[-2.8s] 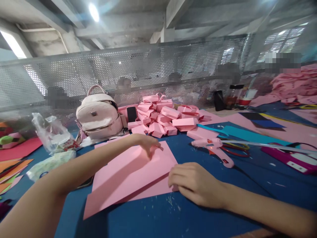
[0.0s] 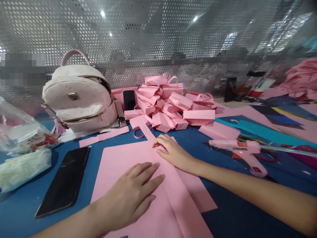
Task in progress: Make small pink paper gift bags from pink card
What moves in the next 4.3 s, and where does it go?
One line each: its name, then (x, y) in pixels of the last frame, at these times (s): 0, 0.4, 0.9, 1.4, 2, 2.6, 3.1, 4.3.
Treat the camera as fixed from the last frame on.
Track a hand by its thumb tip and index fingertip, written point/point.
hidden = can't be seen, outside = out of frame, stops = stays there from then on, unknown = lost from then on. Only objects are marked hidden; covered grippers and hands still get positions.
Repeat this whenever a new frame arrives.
creased pink card sheet: (161, 202) (163, 205) (159, 205) (151, 198) (152, 191) (152, 190) (153, 190) (153, 195)
left hand: (153, 196)/(165, 178) (152, 197)/(166, 180) (144, 183)/(156, 169) (140, 181)/(155, 166) (140, 177)/(148, 167) (146, 185)/(152, 159) (149, 180)/(153, 154) (149, 191)/(159, 166)
right hand: (159, 149)/(154, 149) (165, 150)/(177, 157) (161, 162)/(169, 166) (174, 206)/(157, 177) (173, 204)/(156, 178) (173, 206)/(157, 178) (174, 205)/(157, 177) (173, 173)/(159, 164)

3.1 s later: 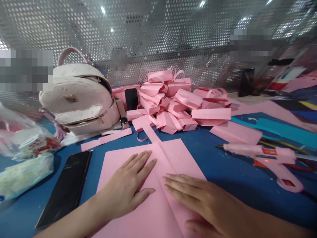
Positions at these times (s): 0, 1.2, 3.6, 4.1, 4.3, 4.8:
creased pink card sheet: (158, 205) (159, 211) outside outside outside outside
left hand: (154, 191)/(158, 161) (154, 206)/(165, 175) (151, 202)/(168, 182) (177, 196)/(194, 192) (177, 207)/(195, 203) (166, 185)/(169, 191)
right hand: (184, 226)/(163, 188) (182, 185)/(165, 173) unknown

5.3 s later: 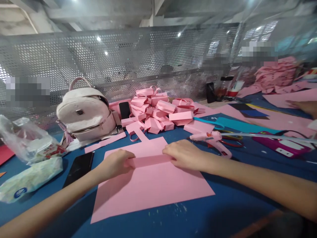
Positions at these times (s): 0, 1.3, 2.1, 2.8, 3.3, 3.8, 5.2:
creased pink card sheet: (151, 182) (148, 182) (151, 186) (146, 183) (143, 179) (145, 174) (145, 170)
left hand: (130, 165)/(132, 165) (134, 206)/(129, 166) (140, 172)/(144, 173) (134, 166)/(144, 156) (135, 167)/(143, 166) (144, 177)/(144, 175) (148, 205)/(147, 165)
right hand: (175, 156)/(169, 159) (187, 185)/(177, 159) (176, 206)/(162, 189) (172, 185)/(167, 187) (164, 199)/(158, 181) (166, 187)/(161, 188) (150, 165)/(155, 168)

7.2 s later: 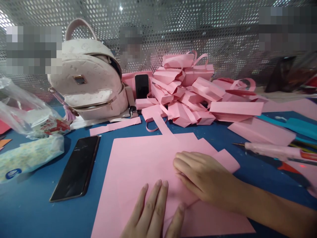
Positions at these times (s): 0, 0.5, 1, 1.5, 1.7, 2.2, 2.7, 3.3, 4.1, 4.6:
left hand: (170, 225)/(182, 205) (167, 229)/(183, 206) outside/(153, 223) outside outside/(146, 225) (156, 205)/(169, 195) (156, 201)/(167, 189) (158, 207)/(167, 187) (153, 204)/(167, 191) (150, 204)/(165, 192)
right hand: (179, 170)/(182, 178) (178, 171)/(178, 175) (177, 171)/(178, 174) (177, 172)/(179, 174) (177, 171)/(179, 174) (176, 173)/(181, 173) (178, 167)/(186, 172) (180, 166)/(181, 171) (175, 175)/(176, 181) (174, 174)/(174, 180)

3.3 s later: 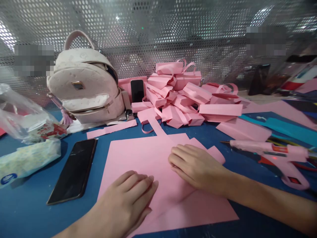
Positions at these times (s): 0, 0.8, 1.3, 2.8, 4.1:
left hand: (152, 201)/(161, 183) (148, 199)/(161, 187) (146, 200)/(160, 187) (170, 215)/(183, 201) (136, 203)/(156, 187)
right hand: (172, 164)/(174, 169) (169, 172)/(169, 178) (168, 172)/(168, 177) (170, 176)/(166, 177) (169, 174)/(166, 177)

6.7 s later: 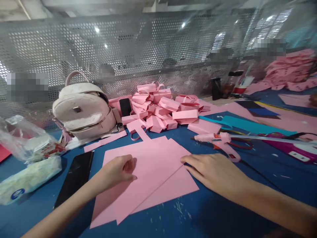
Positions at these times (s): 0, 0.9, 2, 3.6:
creased pink card sheet: (146, 175) (145, 177) (138, 201) (153, 183)
left hand: (135, 176)/(128, 169) (150, 161)/(150, 154) (123, 141)/(126, 138) (140, 168)/(149, 153)
right hand: (189, 163)/(184, 163) (186, 159)/(194, 167) (130, 136)/(146, 149) unknown

